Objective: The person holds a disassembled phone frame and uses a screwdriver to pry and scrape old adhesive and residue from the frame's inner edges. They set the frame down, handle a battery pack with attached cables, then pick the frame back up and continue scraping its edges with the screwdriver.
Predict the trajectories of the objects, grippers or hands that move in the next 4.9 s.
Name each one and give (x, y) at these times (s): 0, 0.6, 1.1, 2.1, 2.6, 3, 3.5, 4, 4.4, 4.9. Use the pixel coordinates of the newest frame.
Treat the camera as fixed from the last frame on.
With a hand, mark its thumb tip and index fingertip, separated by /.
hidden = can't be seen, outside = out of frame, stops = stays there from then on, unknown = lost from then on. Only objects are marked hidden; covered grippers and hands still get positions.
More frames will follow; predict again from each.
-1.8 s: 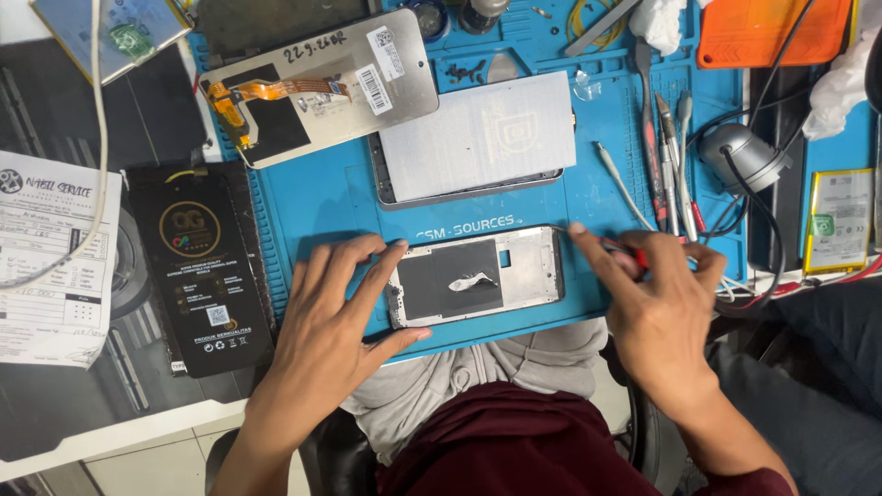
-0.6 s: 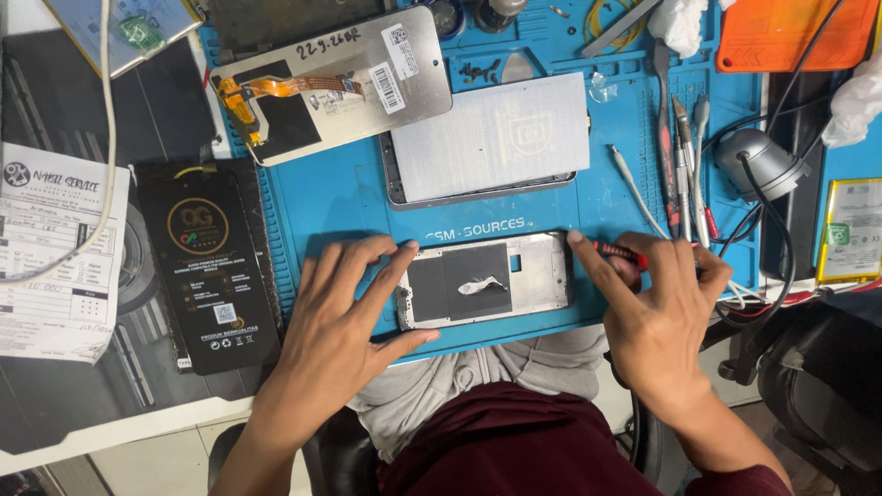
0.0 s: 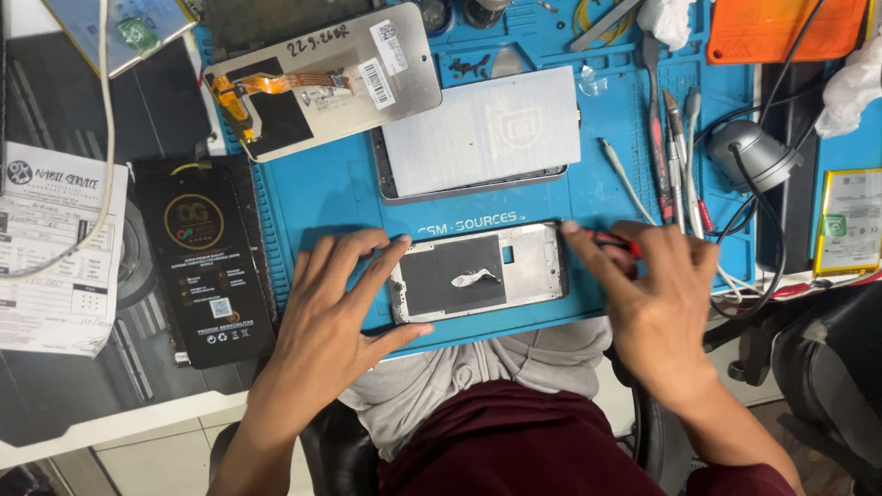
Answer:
red-handled screwdriver: (620, 244) (561, 228) (597, 241) (599, 242) (561, 231) (585, 238) (579, 234) (571, 235) (590, 238) (590, 238)
right hand: (598, 259)/(563, 222) (569, 259)/(525, 216) (577, 248)/(544, 225) (576, 247)/(547, 229) (555, 253)/(514, 217) (583, 255)/(542, 224) (574, 258)/(537, 225) (562, 254)/(525, 223) (581, 253)/(542, 224) (580, 253)/(541, 224)

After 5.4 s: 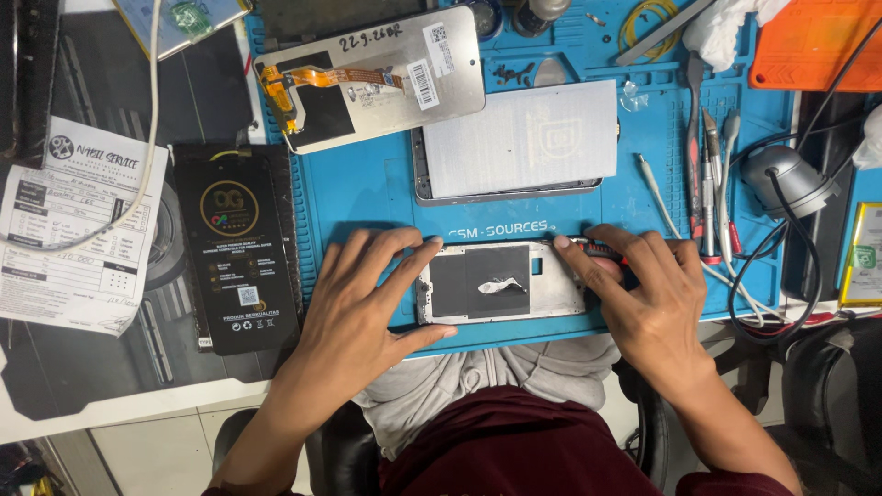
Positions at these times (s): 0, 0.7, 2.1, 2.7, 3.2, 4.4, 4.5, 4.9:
red-handled screwdriver: (609, 254) (598, 247) (596, 249) (618, 247) (617, 243) (556, 239) (573, 236) (571, 231)
disassembled phone frame: (502, 281) (500, 281) (505, 279) (508, 275) (512, 269) stops
left hand: (448, 339)/(434, 244) (448, 339)/(433, 244) (451, 334)/(436, 242) (455, 330)/(439, 238) (458, 324)/(443, 231) stops
right hand: (595, 267)/(560, 235) (583, 269)/(550, 235) (583, 264)/(545, 235) (591, 258)/(555, 229) (592, 254)/(552, 223) (565, 260)/(520, 225) (576, 256)/(528, 223) (571, 250)/(526, 218)

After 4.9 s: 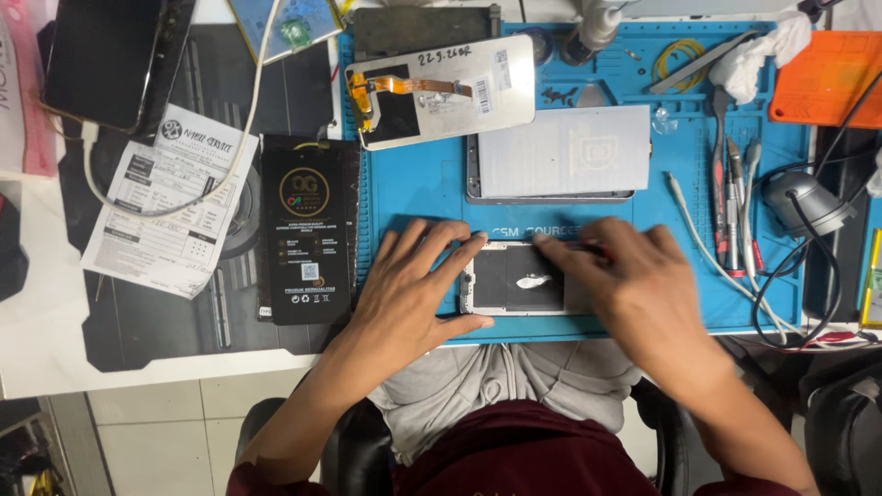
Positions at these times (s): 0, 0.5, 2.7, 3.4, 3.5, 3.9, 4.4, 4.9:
red-handled screwdriver: (595, 249) (601, 250) (676, 15) (642, 272) (642, 273) (643, 277) (648, 281) (650, 283)
left hand: (485, 329)/(476, 240) (485, 329)/(478, 242) (490, 312)/(484, 222) (475, 335)/(466, 245) (473, 339)/(464, 249) (475, 342)/(463, 251) stops
right hand: (594, 268)/(553, 235) (596, 268)/(554, 238) (651, 9)/(651, 9) (625, 275)/(582, 250) (625, 277)/(582, 253) (628, 281)/(582, 256) (630, 281)/(589, 259) (633, 283)/(592, 256)

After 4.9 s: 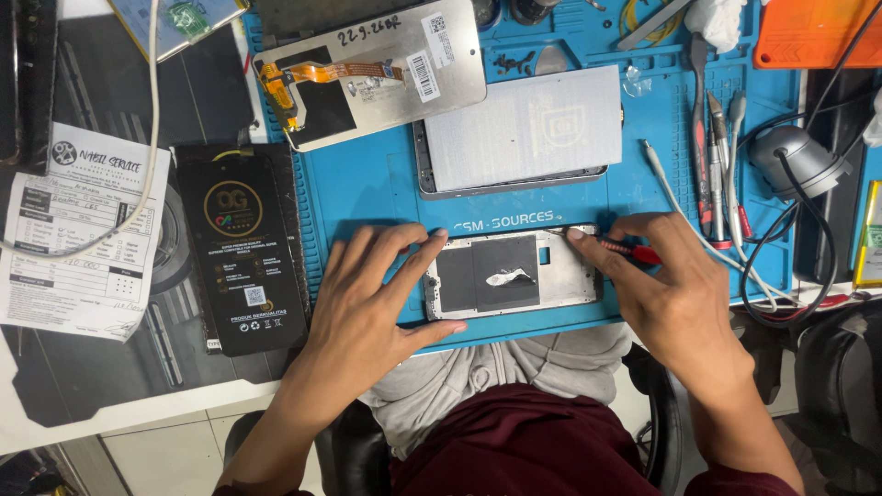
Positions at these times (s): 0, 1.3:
red-handled screwdriver: (635, 252) (552, 229)
left hand: (459, 335)/(438, 240) (476, 324)/(414, 179)
right hand: (618, 253)/(573, 230) (561, 254)/(493, 224)

